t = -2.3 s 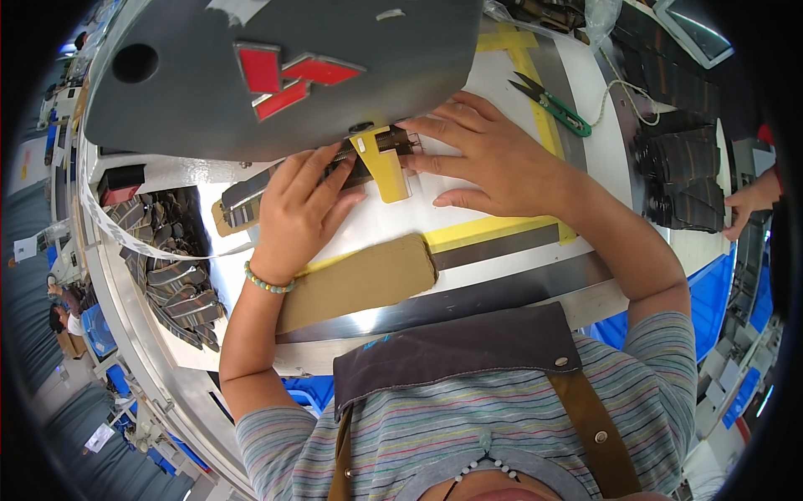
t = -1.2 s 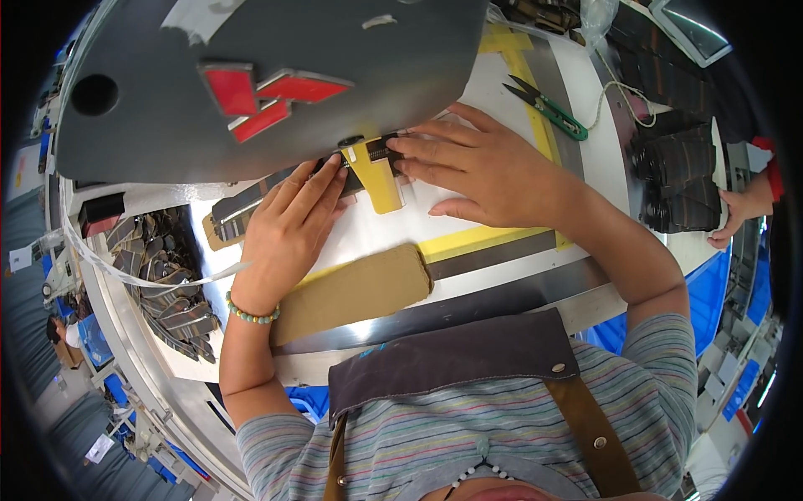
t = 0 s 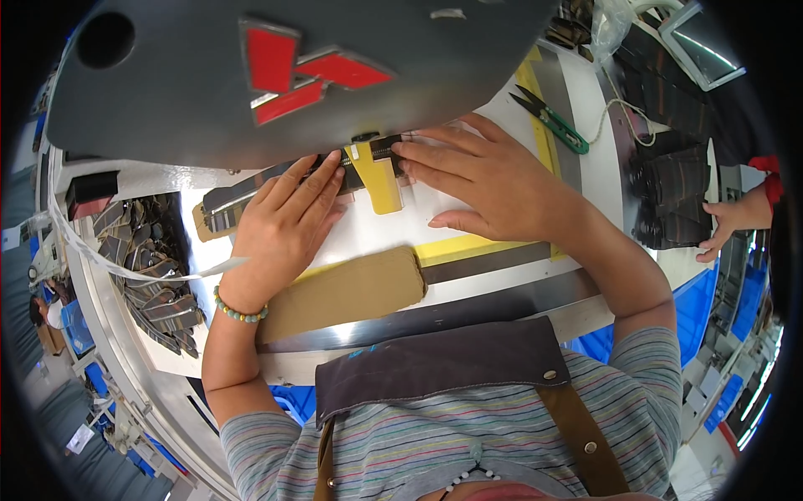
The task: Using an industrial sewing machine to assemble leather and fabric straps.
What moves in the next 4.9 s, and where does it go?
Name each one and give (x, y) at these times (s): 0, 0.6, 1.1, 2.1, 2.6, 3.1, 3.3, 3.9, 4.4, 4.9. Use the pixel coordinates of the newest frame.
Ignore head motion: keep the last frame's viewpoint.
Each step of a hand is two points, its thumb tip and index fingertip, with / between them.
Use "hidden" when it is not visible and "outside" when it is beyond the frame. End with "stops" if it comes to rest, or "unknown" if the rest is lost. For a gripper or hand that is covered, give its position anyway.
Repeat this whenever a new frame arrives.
left hand: (328, 213)/(336, 170) (338, 221)/(338, 161) (337, 220)/(338, 159) (344, 220)/(344, 165) (340, 216)/(338, 160) (336, 219)/(337, 160) (334, 220)/(337, 161) (333, 216)/(334, 162) (324, 210)/(327, 163) (398, 237)/(399, 187)
right hand: (434, 222)/(411, 170) (431, 199)/(409, 147) (426, 205)/(405, 146) (440, 174)/(416, 139) (432, 193)/(409, 154) (433, 195)/(411, 160) (433, 195)/(410, 160) (446, 170)/(427, 135) (522, 33)/(517, 29) (478, 100)/(466, 85)

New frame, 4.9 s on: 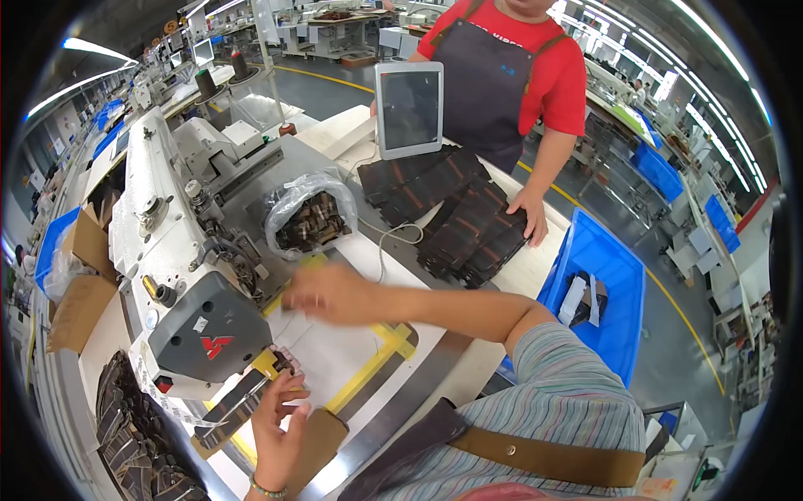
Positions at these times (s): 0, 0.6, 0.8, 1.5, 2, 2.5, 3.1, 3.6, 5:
small brown leather loop with metal ring: hidden (295, 400) (317, 417) (289, 386) (273, 365) (275, 361) (278, 364) (275, 364) (276, 348)
left hand: (310, 405)/(296, 380) (297, 402)/(299, 404) (309, 407)/(314, 411) (278, 389)/(274, 383) (276, 391)/(268, 383) (296, 398)/(283, 368) (299, 397)/(279, 370) (300, 396)/(278, 371) (290, 383)/(271, 354)
right hand: (301, 311)/(293, 307) (328, 407)/(316, 405) (350, 416)/(343, 411) (297, 335)/(290, 337) (301, 358)/(294, 356) (304, 364)/(299, 361) (322, 373)/(293, 357) (315, 362)/(289, 339) (304, 349)/(287, 320)

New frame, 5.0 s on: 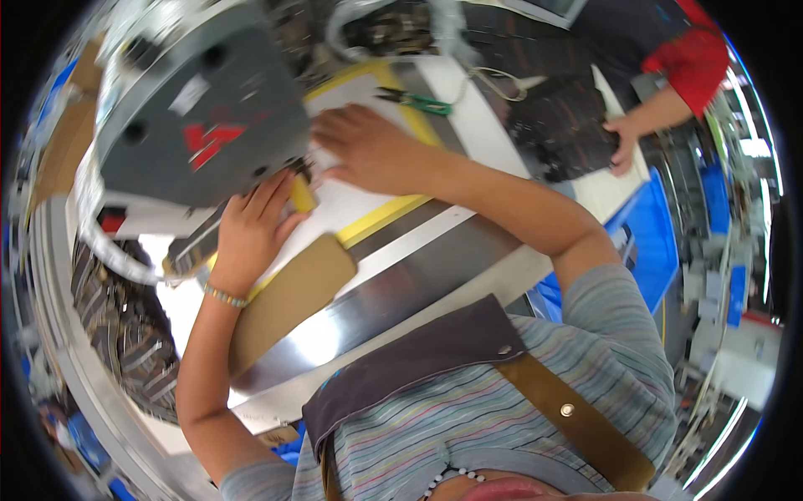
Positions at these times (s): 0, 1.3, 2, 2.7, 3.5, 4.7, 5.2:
small brown leather loop with metal ring: (299, 169) (296, 186) stops
long dark fabric strap with orange stripes: hidden hidden hidden (403, 128) (361, 153) (391, 130) (396, 124)
left hand: (301, 218)/(287, 176) (305, 288)/(287, 251) (306, 266)/(301, 229) (300, 222)/(297, 199) (328, 232)/(313, 188) (320, 231)/(316, 189) (316, 232)/(310, 188)
right hand: (330, 178)/(319, 138) (521, 48)/(493, 26) (530, 52)/(517, 41) (319, 198)/(307, 199) (321, 146)/(320, 142) (365, 172)/(330, 190) (368, 172)/(335, 185)

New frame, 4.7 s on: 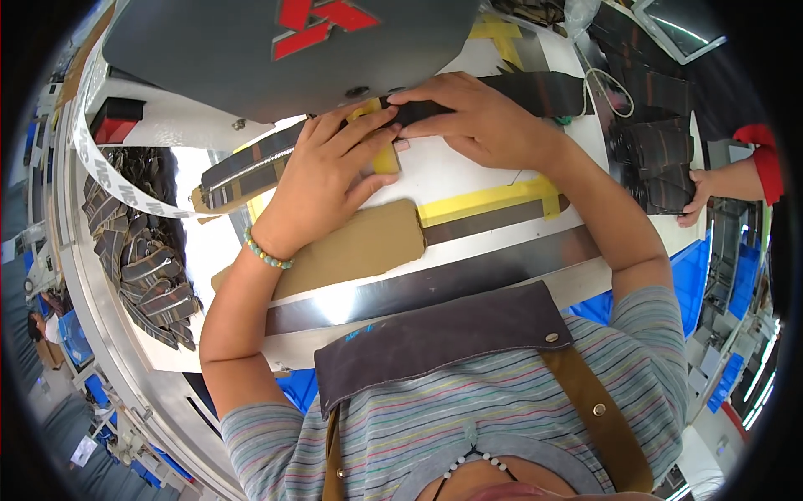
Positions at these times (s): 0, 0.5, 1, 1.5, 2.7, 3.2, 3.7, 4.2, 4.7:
long dark fabric strap with orange stripes: (496, 94) (502, 89) (507, 85) (499, 71) (492, 96) stops
left hand: (385, 177)/(394, 129) (380, 177)/(388, 126) (331, 155)/(359, 118) (325, 143)/(350, 101) (336, 139)/(347, 109) (355, 117)/(342, 118) (352, 118)/(341, 131) (359, 116)/(339, 139) (358, 119)/(345, 139)
right hand: (451, 127)/(408, 135) (454, 128)/(415, 131) (448, 120)/(405, 123) (436, 101)/(398, 103) unknown

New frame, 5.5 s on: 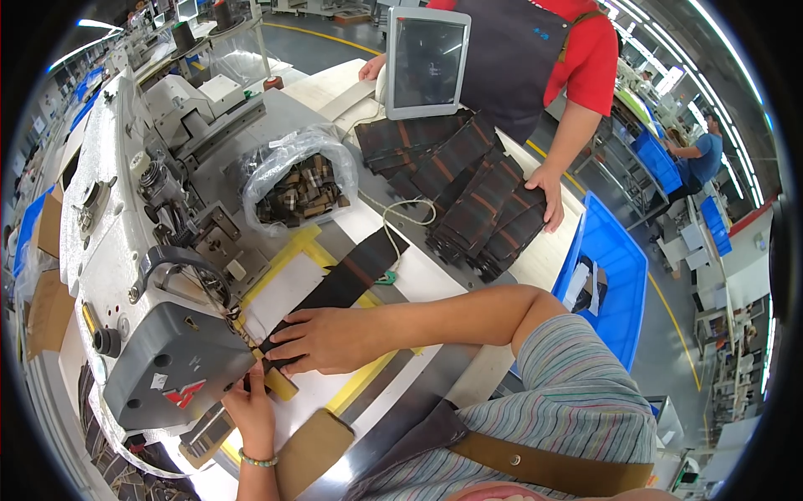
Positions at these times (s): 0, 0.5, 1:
left hand: (251, 359)/(258, 374) (281, 395)/(267, 368) (294, 389)/(277, 361)
right hand: (314, 373)/(285, 371) (325, 353)/(296, 361) (319, 351)/(288, 355)

